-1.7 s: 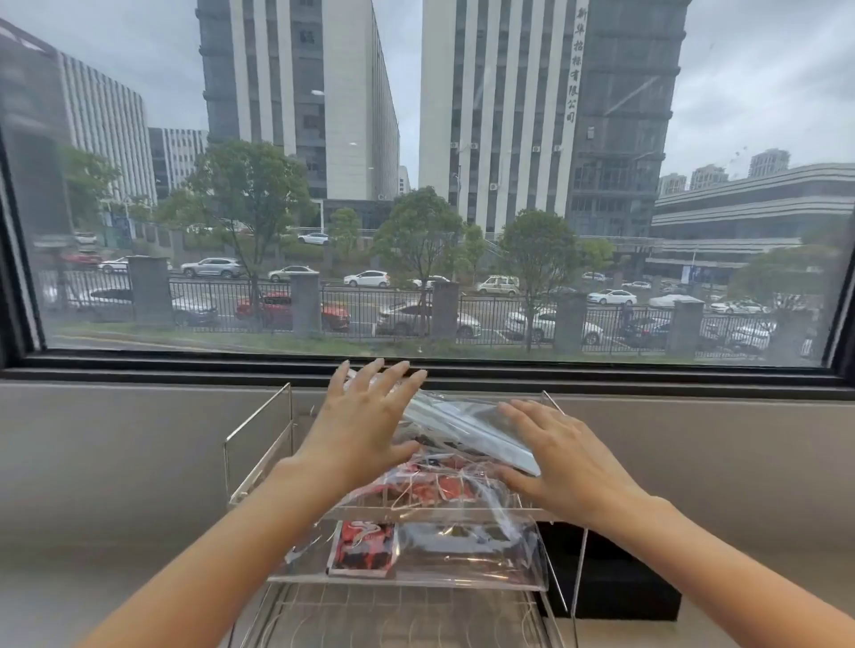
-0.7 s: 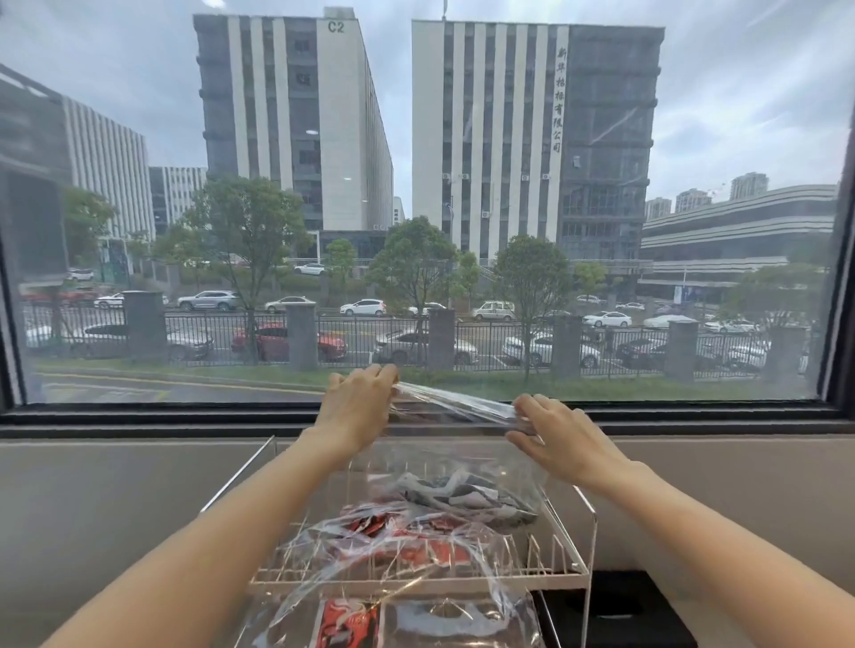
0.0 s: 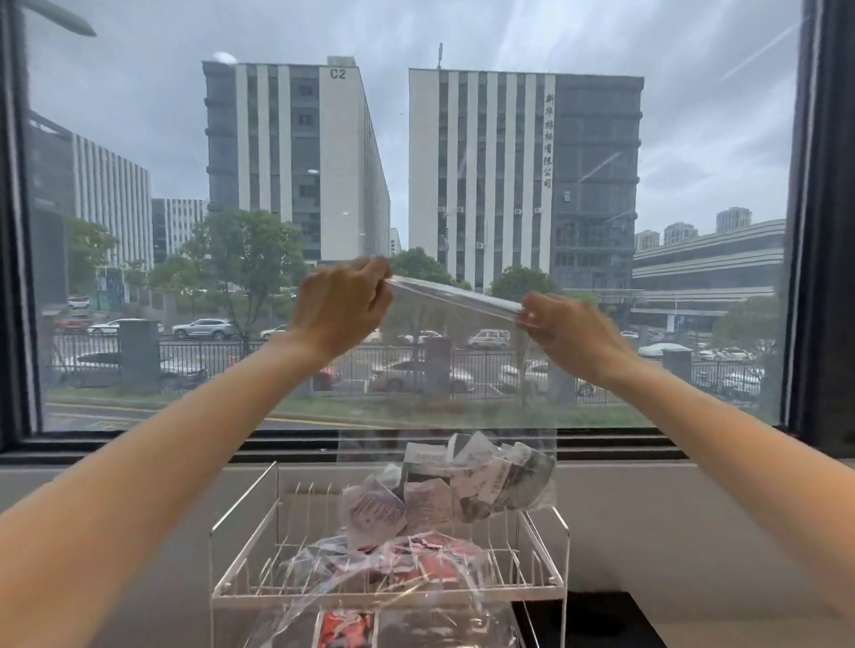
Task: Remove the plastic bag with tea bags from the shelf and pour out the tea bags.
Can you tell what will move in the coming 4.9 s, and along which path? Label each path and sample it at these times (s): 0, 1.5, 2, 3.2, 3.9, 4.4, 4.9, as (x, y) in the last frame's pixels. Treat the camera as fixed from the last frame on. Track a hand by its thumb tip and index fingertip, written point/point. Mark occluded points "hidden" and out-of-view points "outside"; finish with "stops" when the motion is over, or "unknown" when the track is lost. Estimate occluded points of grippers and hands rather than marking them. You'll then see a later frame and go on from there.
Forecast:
clear plastic bag: (448, 414) outside outside outside outside outside outside
pile of white and grey tea bags: (448, 484) outside outside outside outside outside outside
left hand: (381, 274)/(376, 281) outside outside outside outside outside outside
right hand: (520, 320)/(518, 315) outside outside outside outside outside outside

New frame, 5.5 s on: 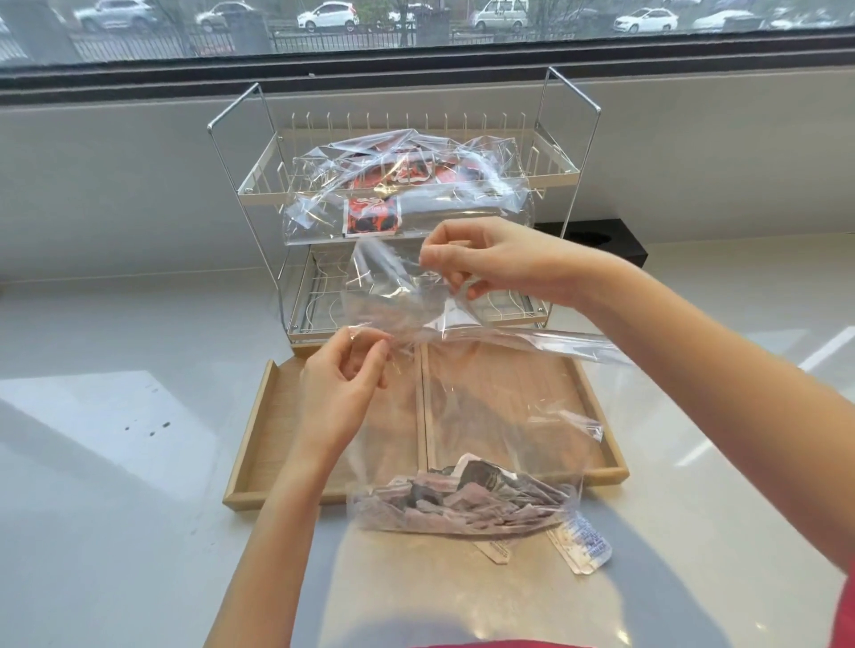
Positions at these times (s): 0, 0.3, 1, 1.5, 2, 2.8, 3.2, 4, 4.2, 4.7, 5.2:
clear plastic bag: (468, 414) (470, 411) (465, 400) (470, 403) (467, 403) (460, 396) (453, 406) (443, 372) (448, 389) (448, 397) (462, 353)
pile of white and grey tea bags: (465, 500) (466, 502) (462, 501) (465, 501) (463, 502) (458, 499) (452, 504) (452, 454) (454, 448) (457, 451) (481, 406)
left hand: (384, 347)/(392, 346) (386, 344)/(396, 346) (370, 345)/(380, 344) (368, 343)/(379, 344) (364, 340)/(375, 341) (363, 333)/(373, 330) (404, 421)/(367, 379) (406, 426)/(380, 385) (398, 445)/(355, 404) (430, 485)/(420, 437) (431, 413)/(448, 379)
right hand: (418, 257)/(423, 272) (462, 280)/(445, 306) (508, 261)/(491, 274) (549, 275)/(545, 295) (555, 300)/(563, 327) (539, 448)/(560, 379) (515, 466)/(520, 459) (513, 403)/(517, 395) (514, 427)/(539, 389) (505, 472)/(502, 422) (540, 401)/(529, 393)

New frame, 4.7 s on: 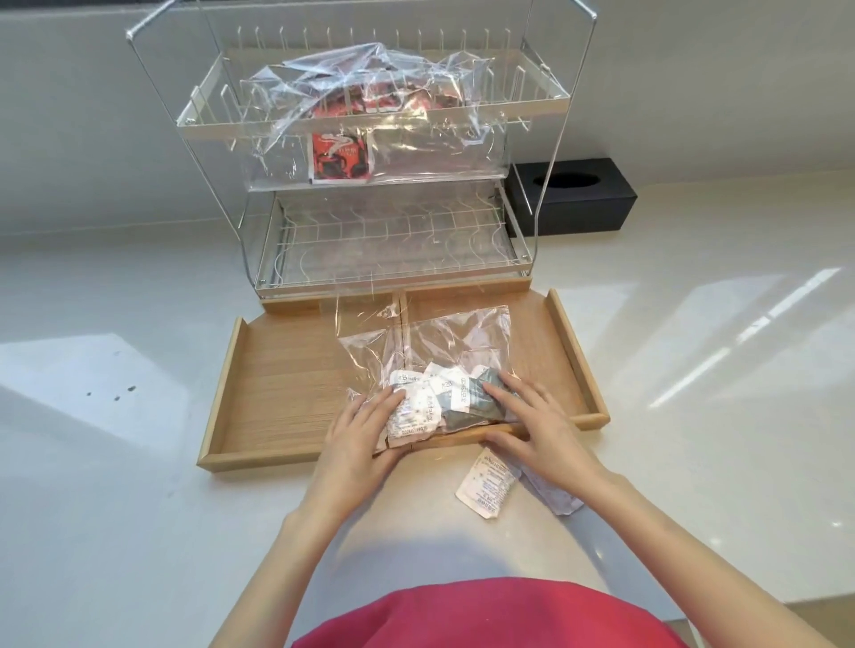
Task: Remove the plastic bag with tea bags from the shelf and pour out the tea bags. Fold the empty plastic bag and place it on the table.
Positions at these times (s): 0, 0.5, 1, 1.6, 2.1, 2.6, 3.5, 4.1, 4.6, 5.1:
clear plastic bag: (427, 350) (442, 304) (486, 321) (509, 321) (510, 281) (537, 215) (529, 190) (524, 162) (490, 132) (440, 271)
pile of white and grey tea bags: (438, 404) (460, 357) (492, 353) (493, 346) (494, 313) (514, 287) (495, 366) stops
left hand: (411, 439)/(400, 391) (410, 367)/(427, 331) (450, 349)/(455, 330) (459, 302)/(455, 293) (457, 255)/(456, 246) (461, 143)/(456, 138) (422, 46)/(412, 79) (389, 7)/(375, 54) (332, 11)/(359, 11) (308, 310)/(329, 303)
right hand: (487, 423)/(483, 374) (522, 352)/(511, 344) (569, 348)/(562, 336) (590, 276)/(586, 279) (602, 229)/(594, 233) (661, 112)/(651, 121) (676, 38)/(677, 59) outside/(685, 43) outside/(679, 27) (598, 266)/(573, 275)

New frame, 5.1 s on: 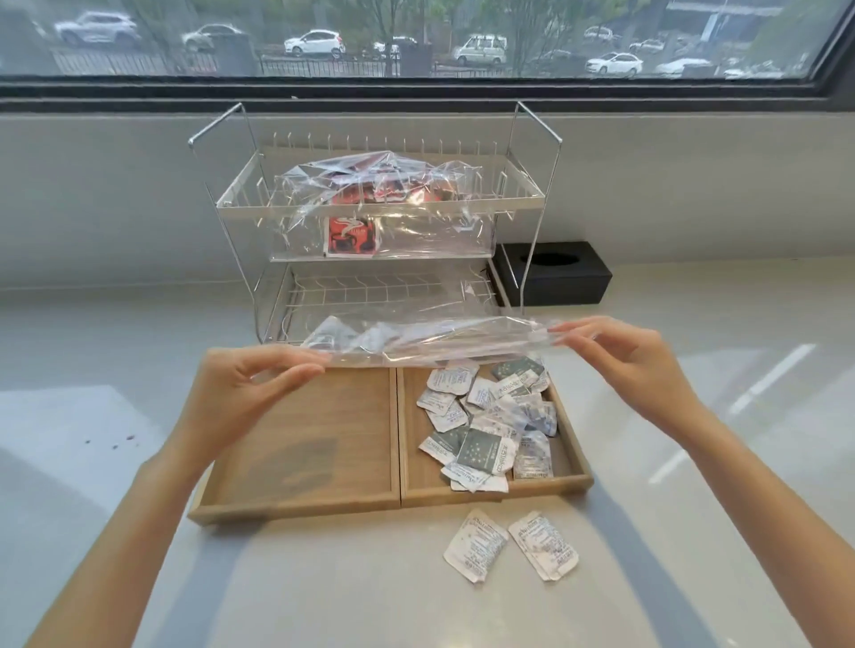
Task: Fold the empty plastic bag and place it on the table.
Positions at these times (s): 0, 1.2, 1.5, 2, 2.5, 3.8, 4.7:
clear plastic bag: (434, 337) (436, 450) (425, 425) (428, 458) (429, 450) (437, 435) (424, 417)
left hand: (322, 365)/(339, 360) (336, 443)/(341, 462) (322, 435)/(336, 441) (341, 368)/(342, 366) (319, 382)/(334, 374) (367, 326)/(379, 323) (336, 309)/(353, 314)
right hand: (567, 336)/(549, 344) (497, 367)/(493, 365) (525, 359)/(509, 351) (505, 369)/(489, 366) (512, 356)/(500, 359) (505, 358)/(492, 360) (516, 367)/(501, 370)

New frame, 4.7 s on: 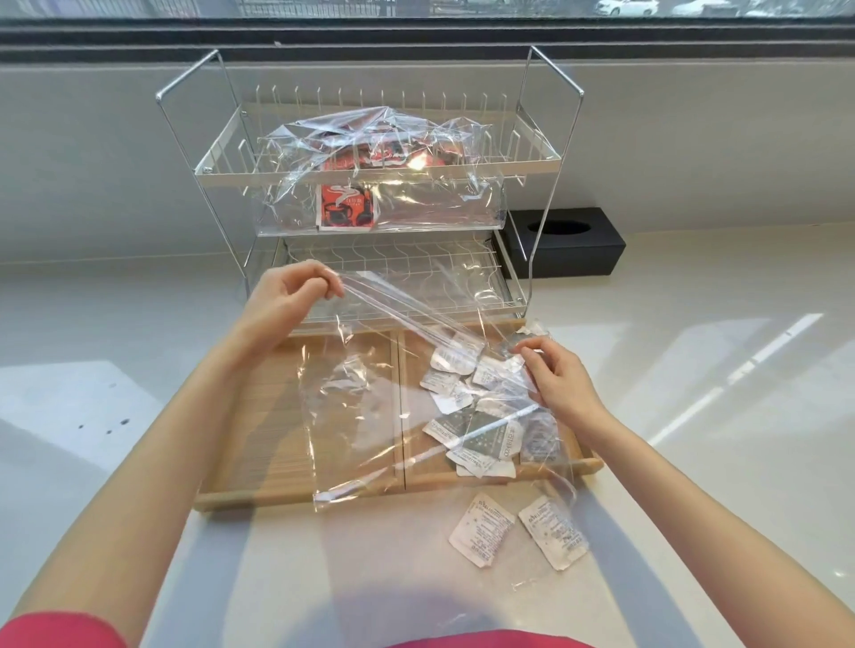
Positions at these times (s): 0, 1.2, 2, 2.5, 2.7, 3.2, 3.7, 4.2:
clear plastic bag: (427, 401) (432, 457) (451, 404) (534, 347) (606, 324) (691, 258) (634, 325) (621, 320)
left hand: (331, 287)/(349, 293) (333, 393)/(337, 361) (337, 360)/(341, 352) (423, 317)/(431, 324) (497, 292)/(499, 295) (619, 314)/(610, 296) (609, 366)/(581, 369) (624, 362)/(590, 355)
right hand: (524, 346)/(509, 350) (514, 385)/(513, 361) (559, 332)/(553, 322) (663, 290)/(653, 297) (734, 271)/(728, 274) (784, 291)/(791, 281) (707, 360)/(693, 349) (667, 353)/(656, 334)

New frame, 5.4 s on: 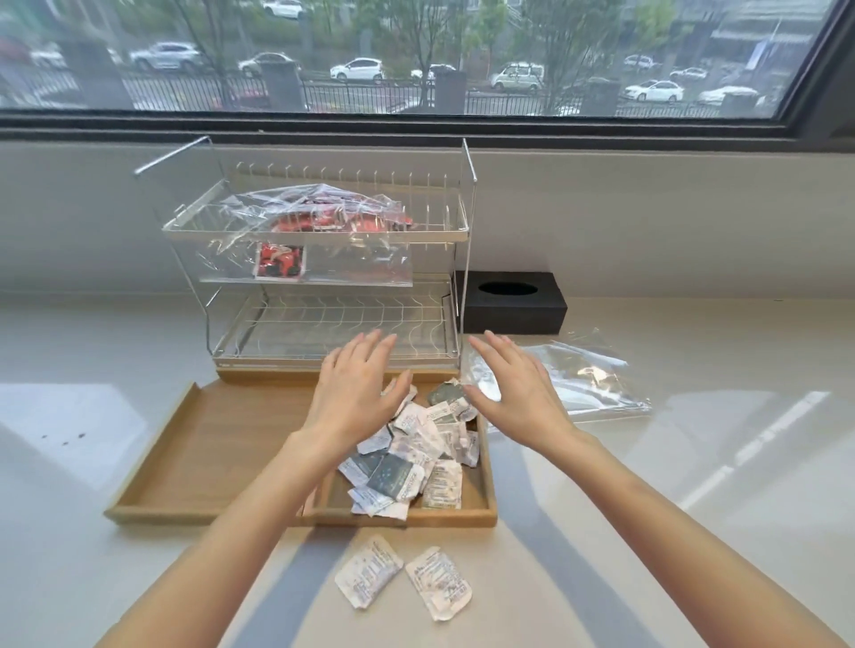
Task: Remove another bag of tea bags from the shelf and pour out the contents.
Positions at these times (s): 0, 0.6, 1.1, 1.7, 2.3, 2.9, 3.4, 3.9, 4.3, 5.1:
clear bag of red tea bags: (310, 233) (310, 233) (323, 238) (318, 169) (310, 175) (279, 355) (294, 404) (284, 392) (283, 391) (276, 408)
left hand: (407, 363)/(392, 321) (272, 276)/(262, 232) (224, 241)/(209, 238) (191, 98)/(190, 93) outside/(118, 17) (107, 281)/(139, 290) (153, 333)/(192, 349) (143, 317)/(141, 301) (111, 286)/(118, 287) (139, 299)/(155, 300)
right hand: (460, 378)/(465, 326) (353, 286)/(367, 231) (381, 250)/(411, 239) (387, 96)/(383, 92) outside (360, 273)/(346, 277) (387, 319)/(361, 325) (360, 289)/(364, 278) (370, 244)/(356, 263) (169, 315)/(175, 355)

